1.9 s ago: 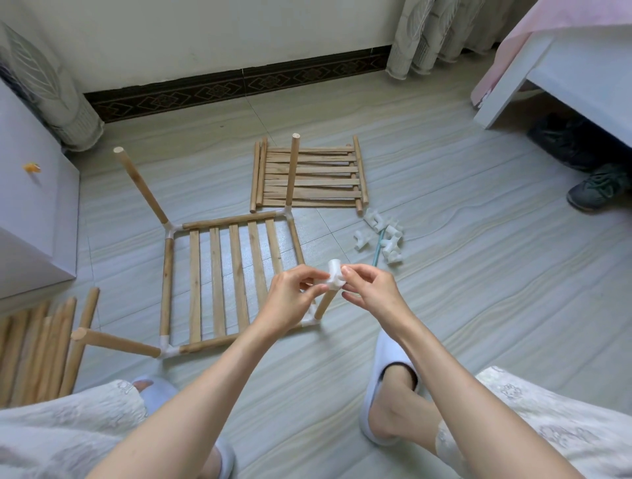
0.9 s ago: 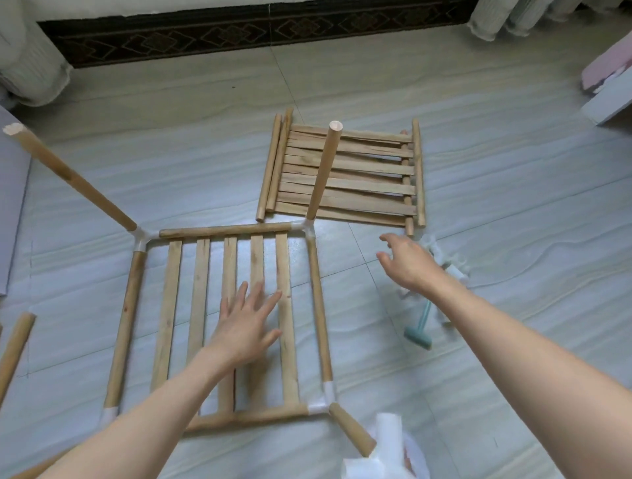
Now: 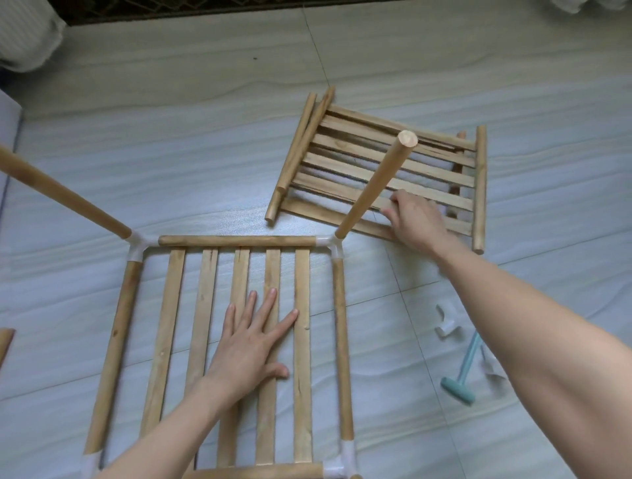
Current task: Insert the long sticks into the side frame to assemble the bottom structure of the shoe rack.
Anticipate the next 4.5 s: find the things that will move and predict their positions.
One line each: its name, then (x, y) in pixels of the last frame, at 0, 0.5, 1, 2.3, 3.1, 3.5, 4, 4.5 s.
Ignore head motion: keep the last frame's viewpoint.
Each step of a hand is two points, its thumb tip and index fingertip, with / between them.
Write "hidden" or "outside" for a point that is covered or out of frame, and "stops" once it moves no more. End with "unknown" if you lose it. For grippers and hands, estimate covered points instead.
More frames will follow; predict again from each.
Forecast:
slatted wooden shelf panel: (390, 168) (478, 26) hidden hidden hidden hidden outside outside
left hand: (291, 365)/(295, 302) (280, 303)/(284, 259) unknown
right hand: (384, 201)/(392, 198) (437, 87)/(440, 94) unknown

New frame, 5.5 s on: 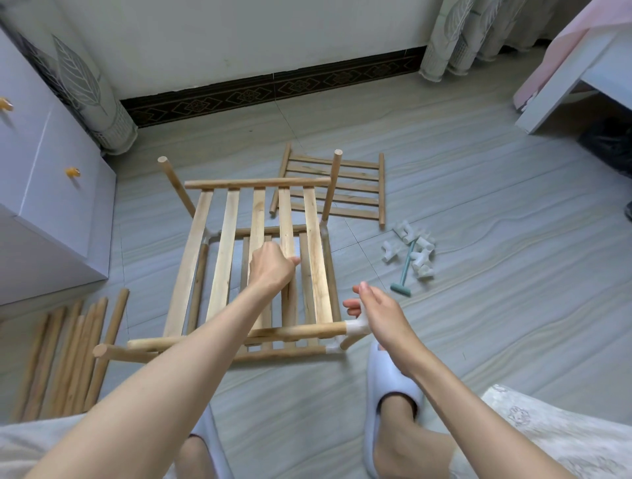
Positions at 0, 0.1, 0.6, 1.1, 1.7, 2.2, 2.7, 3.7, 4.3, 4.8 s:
wooden rack frame with four upright posts: (267, 291) (267, 291) (267, 291) (267, 291) (267, 291) (267, 291) (254, 280) (227, 262) (225, 252) (228, 249)
slatted wooden shelf panel: (255, 259) (256, 265) (259, 297) (258, 294) (259, 292) (259, 291) (232, 267) (194, 246) (192, 235) (185, 226)
white plastic corner connector: (359, 324) (357, 319) (354, 320) (359, 320) (351, 317) (350, 320) (270, 320) (140, 304) (107, 281) (109, 278)
left hand: (294, 255)/(284, 266) (292, 261)/(283, 274) (302, 286)/(303, 290) (314, 332)/(308, 323) (313, 324)/(306, 322) (305, 331)/(307, 322) (219, 313)/(191, 292) (125, 270)/(107, 268) (98, 250)/(91, 219) outside
right hand: (363, 279)/(348, 290) (362, 279)/(344, 288) (365, 283)/(343, 293) (355, 285)/(342, 296) (350, 294)/(340, 293) (354, 298)/(345, 304) (278, 322)/(273, 303) (312, 216)/(317, 206) (270, 214)/(288, 182) outside

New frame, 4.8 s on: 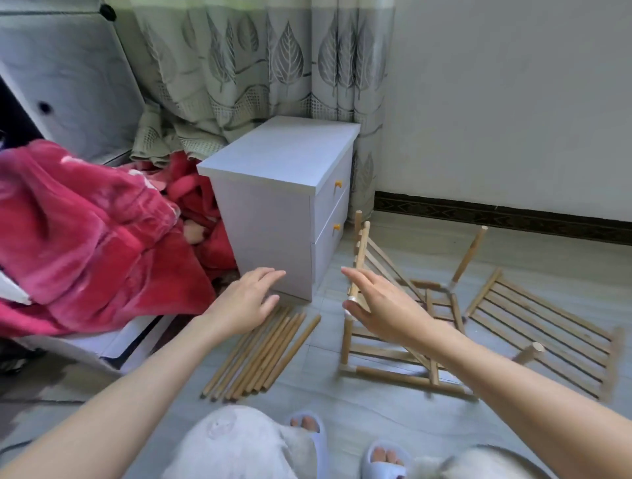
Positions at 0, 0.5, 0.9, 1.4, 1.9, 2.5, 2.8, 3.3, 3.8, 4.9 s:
long wooden stick: (230, 319) (230, 319) (218, 316) (226, 326) (261, 322) (397, 309) (446, 323) (467, 338) (447, 335) (439, 326)
left hand: (277, 292)/(284, 266) (219, 373)/(226, 353) (205, 350)/(206, 329) (211, 351)/(207, 346) (243, 342)/(245, 332) (363, 317)/(373, 301) (355, 310)/(366, 293) (362, 320)/(367, 296) (351, 312)/(357, 296) (352, 317)/(351, 301)
right hand: (341, 297)/(339, 258) (300, 355)/(300, 337) (327, 408)/(318, 379) (321, 405)/(313, 381) (316, 361)/(312, 344) (405, 313)/(401, 293) (454, 322)/(442, 308) (428, 329)/(423, 319) (415, 332)/(411, 325) (395, 323)/(402, 325)

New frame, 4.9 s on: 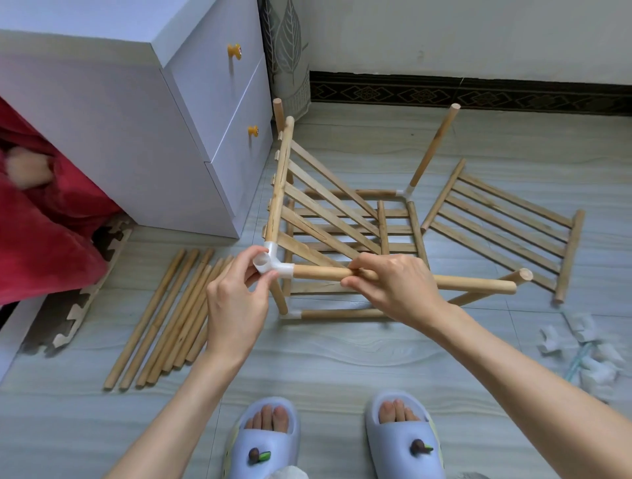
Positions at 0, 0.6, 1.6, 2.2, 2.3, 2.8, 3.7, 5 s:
wooden rack frame with four upright posts: (354, 252) (354, 252) (341, 256) (339, 249) (338, 252) (339, 245) stops
slatted wooden shelf panel: (331, 217) (331, 217) (324, 210) (319, 199) (325, 196) (324, 188) (328, 200) (328, 200)
white plastic corner connector: (271, 263) (266, 260) (223, 207) (222, 152) (225, 146) (234, 122) stops
long wooden stick: (403, 279) (401, 279) (325, 264) (276, 236) (273, 231) (254, 201) (249, 191) (249, 191)
white plastic corner connector: (553, 341) (553, 341) (553, 341) (553, 341) (553, 341) (553, 341) (553, 341) (489, 292)
left hand: (274, 274)/(270, 252) (278, 266)/(270, 251) (248, 220)/(213, 204) (257, 176)/(222, 152) (255, 173)/(227, 153) (301, 277)/(263, 234) (444, 363)/(475, 313) (424, 297)/(427, 264)
right hand: (338, 274)/(349, 272) (345, 274)/(349, 267) (437, 311)/(430, 303) (341, 307)/(335, 302) (332, 303)/(329, 297) (297, 292)/(295, 302) (516, 334)/(520, 304) (495, 295)/(494, 281)

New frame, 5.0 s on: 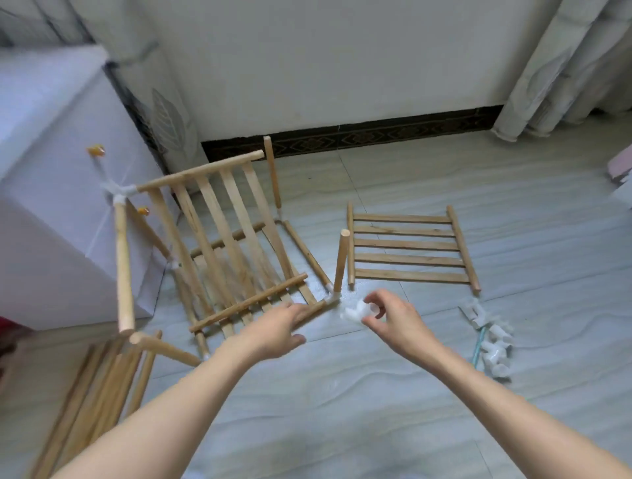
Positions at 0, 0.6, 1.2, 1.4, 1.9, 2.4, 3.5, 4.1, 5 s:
long wooden stick: (123, 267) (123, 267) (123, 267) (123, 267) (123, 267) (123, 267) (123, 267) (108, 333) (108, 334)
white plastic corner connector: (359, 312) (195, 315) (206, 334) (214, 370) (167, 463) (83, 462) (111, 458) (90, 466) (83, 470)
left hand: (307, 333)/(309, 300) (117, 340)/(77, 306) (163, 364)/(165, 359) (158, 404)/(160, 397) outside/(120, 432) (72, 457)/(107, 439) (88, 442)/(117, 435) (87, 425)/(113, 420) (105, 413)/(130, 414)
right hand: (364, 314)/(363, 300) (195, 301)/(212, 290) (216, 314)/(217, 330) (222, 342)/(223, 360) (177, 422)/(179, 434) (106, 463)/(99, 441) (126, 464)/(113, 435) outside/(109, 450) outside/(102, 449)

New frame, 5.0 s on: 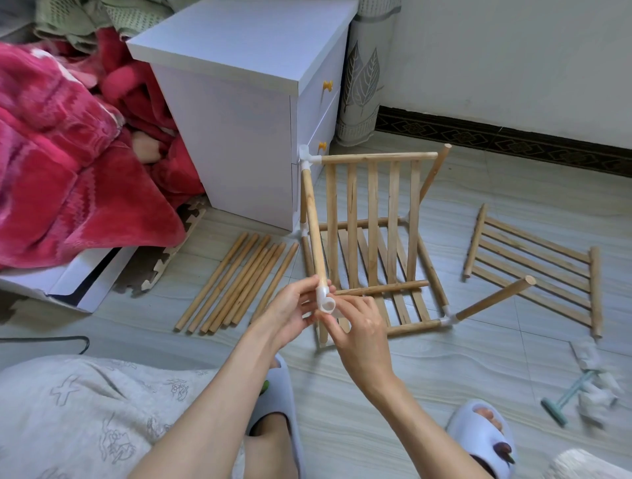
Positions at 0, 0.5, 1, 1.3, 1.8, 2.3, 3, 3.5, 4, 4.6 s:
long wooden stick: (315, 227) (313, 228) (314, 227) (325, 226) (330, 226) (327, 226) (330, 227) (325, 225) (322, 222) (321, 217)
white plastic corner connector: (326, 299) (321, 298) (322, 296) (337, 296) (344, 298) (342, 299) (345, 299) (336, 297) (327, 299) (323, 297)
left hand: (322, 275)/(335, 284) (317, 258)/(332, 268) (318, 261)/(333, 269) (337, 286)/(345, 296) (342, 285)/(354, 306) (340, 290)/(350, 305) (340, 282)/(337, 276) (330, 249)/(340, 266) (322, 245)/(334, 254) (320, 244)/(320, 237)
right hand: (320, 311)/(322, 296) (321, 309)/(318, 295) (322, 307)/(319, 297) (346, 301)/(344, 288) (353, 297)/(342, 301) (350, 299)/(340, 303) (351, 299)/(347, 296) (334, 308)/(333, 286) (363, 302)/(363, 288) (352, 300)/(344, 279)

